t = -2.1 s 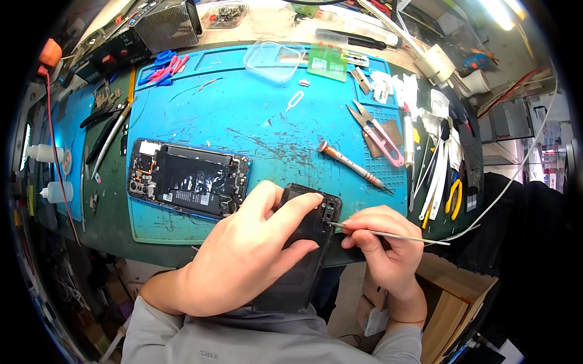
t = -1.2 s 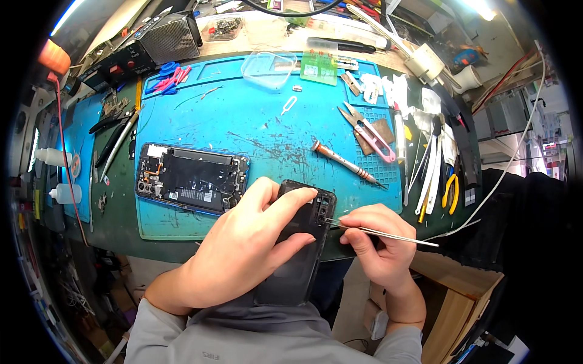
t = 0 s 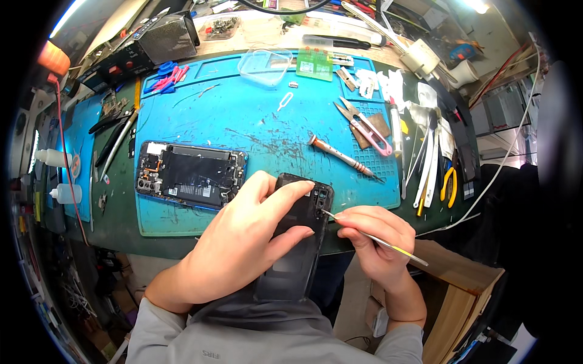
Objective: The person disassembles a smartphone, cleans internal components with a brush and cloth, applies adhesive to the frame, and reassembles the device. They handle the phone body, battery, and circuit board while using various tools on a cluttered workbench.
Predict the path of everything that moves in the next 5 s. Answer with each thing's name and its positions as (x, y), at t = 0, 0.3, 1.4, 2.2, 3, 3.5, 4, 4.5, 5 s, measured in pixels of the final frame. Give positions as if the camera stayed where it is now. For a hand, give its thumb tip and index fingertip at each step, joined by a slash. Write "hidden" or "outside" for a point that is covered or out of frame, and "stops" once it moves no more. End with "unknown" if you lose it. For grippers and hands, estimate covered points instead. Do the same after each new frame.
metal tweezers with yellow band: (376, 239) (373, 243) (369, 236) (357, 248) (385, 240) (447, 222) (447, 248) (370, 256) (363, 233)
black phone back cover: (293, 240) (294, 242) (296, 245) (297, 246) (296, 244) (307, 225) stops
left hand: (302, 236)/(309, 186) (302, 237)/(308, 189) (303, 229)/(303, 185) (304, 227)/(302, 185) (307, 230)/(306, 186) (312, 211)/(303, 166) (305, 198)/(300, 163) (199, 207)/(189, 178) (172, 213)/(144, 183)
right hand: (337, 232)/(340, 219) (339, 228)/(343, 215) (333, 225)/(337, 213) (336, 221)/(339, 214) (363, 210)/(370, 203) (436, 205)/(438, 186) (439, 232)/(444, 228) (369, 250)/(372, 242) (341, 202)/(342, 199)

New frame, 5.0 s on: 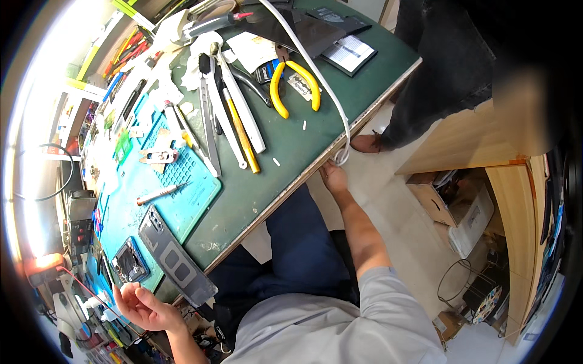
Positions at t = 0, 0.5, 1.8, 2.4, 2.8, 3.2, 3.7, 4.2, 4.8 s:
metal tweezers with yellow band: (348, 184) (342, 168) (333, 198) (280, 42) (164, 102) (152, 314) (205, 274) (212, 259) (208, 258)
white wipe with brown stain: (252, 50) (252, 50) (252, 50) (264, 47) (163, 95) (164, 259) (172, 264) (162, 256) (156, 251)
left hand: (135, 291)/(112, 284) (137, 287)/(112, 282) (163, 267)/(128, 258) (164, 273)/(127, 261) (152, 264)/(149, 228) (152, 263)/(170, 241) (168, 296)/(164, 274) (164, 292)/(154, 274) (154, 283)/(144, 260)
right hand: (320, 168)/(320, 163) (342, 178)/(342, 170) (310, 184)/(295, 168) (270, 49)/(267, 39) (169, 116)/(144, 119) outside/(171, 313) (222, 246)/(182, 268) (276, 223)/(167, 258) (241, 250)/(192, 246)

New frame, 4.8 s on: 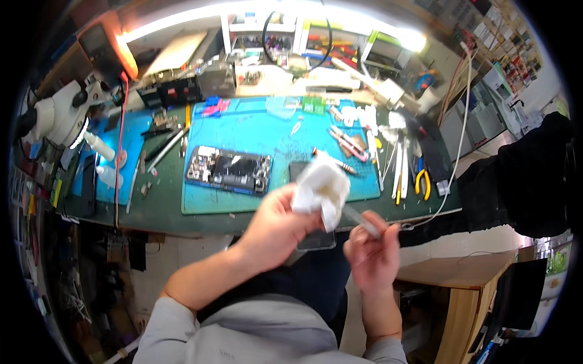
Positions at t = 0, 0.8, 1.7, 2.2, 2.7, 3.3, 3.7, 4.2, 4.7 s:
metal tweezers with yellow band: (363, 223) (383, 205) (399, 226) (399, 221) (376, 189) (364, 185) stops
white wipe with brown stain: (322, 191) (361, 192) (340, 157) (361, 153) stops
left hand: (315, 208)/(325, 189) (365, 210)/(369, 189) (344, 166)/(347, 160) (308, 173)/(313, 146) (298, 236)/(317, 220) stops
right hand: (399, 228)/(363, 210) (402, 209)/(377, 191) (421, 234)/(400, 217) (417, 226)/(400, 210) (354, 188)/(355, 182) (338, 189)/(342, 181) (334, 195)/(338, 183) (336, 195)/(340, 183) (342, 193)/(344, 182)

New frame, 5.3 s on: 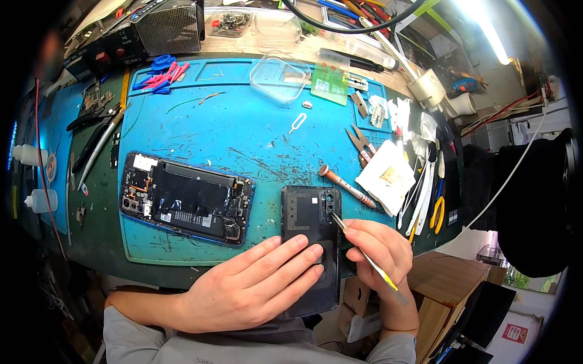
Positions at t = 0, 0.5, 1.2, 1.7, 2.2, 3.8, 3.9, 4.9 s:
metal tweezers with yellow band: (371, 260) (361, 268) (364, 266) (392, 255) (409, 226) (388, 290) (395, 288) (379, 252)
white wipe with brown stain: (386, 177) (386, 177) (386, 177) (386, 177) (389, 174) (362, 286) (369, 275) (416, 180)
right hand: (339, 249)/(347, 230) (337, 250)/(344, 233) (340, 245)/(347, 228) (372, 240)/(381, 224) (394, 213)/(396, 202) (365, 287)/(381, 270) (374, 277)/(391, 261) (351, 246)/(359, 232)

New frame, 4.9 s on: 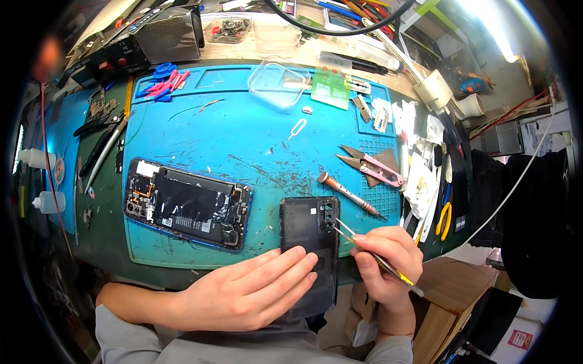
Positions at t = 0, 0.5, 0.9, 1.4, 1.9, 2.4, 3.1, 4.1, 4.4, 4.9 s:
metal tweezers with yellow band: (380, 260) (372, 265) (373, 265) (370, 269) (373, 268) (430, 247) (436, 242) (444, 323) (418, 327) (459, 211)
white wipe with brown stain: (420, 185) (420, 185) (420, 185) (420, 185) (420, 185) (420, 185) (426, 183) (389, 299) (393, 315) (417, 240)
left hand: (281, 290)/(305, 275) (278, 291)/(305, 276) (283, 292)/(304, 278) (281, 293)/(302, 277) (278, 290)/(302, 276) (275, 290)/(299, 273) (281, 302)/(317, 295) (371, 316)/(370, 306) (382, 328)/(385, 318) (226, 306)/(226, 288)
right hand: (352, 254)/(359, 239) (348, 251)/(349, 239) (341, 256)/(350, 240) (339, 260)/(347, 245) (343, 257)/(352, 242) (413, 232)/(421, 220) (427, 223)/(432, 215) (436, 329)/(433, 312) (397, 321)/(417, 307) (457, 198)/(456, 185)

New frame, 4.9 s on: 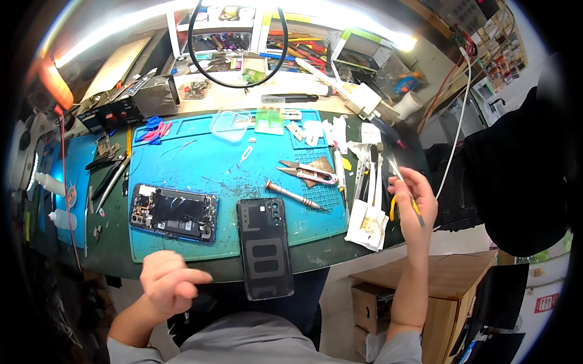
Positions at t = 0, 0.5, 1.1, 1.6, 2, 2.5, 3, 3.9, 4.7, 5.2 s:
metal tweezers with yellow band: (407, 193) (386, 161) (432, 172) (375, 294) (383, 311) (351, 313) (328, 326) (194, 304) stops
small white cloth: (360, 150) (358, 149) (375, 147) (333, 283) (339, 297) (326, 266) (296, 308) (179, 316) stops
small translucent squeeze bottle: (64, 219) (64, 219) (64, 219) (64, 219) (64, 219) (64, 219) (64, 219) (122, 307) stops
left hand: (202, 282)/(204, 274) (200, 276)/(192, 256) (227, 264)/(232, 232) (329, 258)/(341, 252) (339, 281)/(349, 273) (318, 290)/(327, 284) (94, 263)/(72, 245) (123, 305)/(122, 297) (125, 305)/(127, 300) (127, 306)/(130, 303)
right hand: (400, 182)/(397, 172) (374, 155)/(375, 147) (431, 164)/(417, 158) (357, 284)/(348, 286) (357, 303)/(360, 293) (318, 288)/(319, 284) (309, 306)/(304, 302) (177, 306)/(169, 296) stops

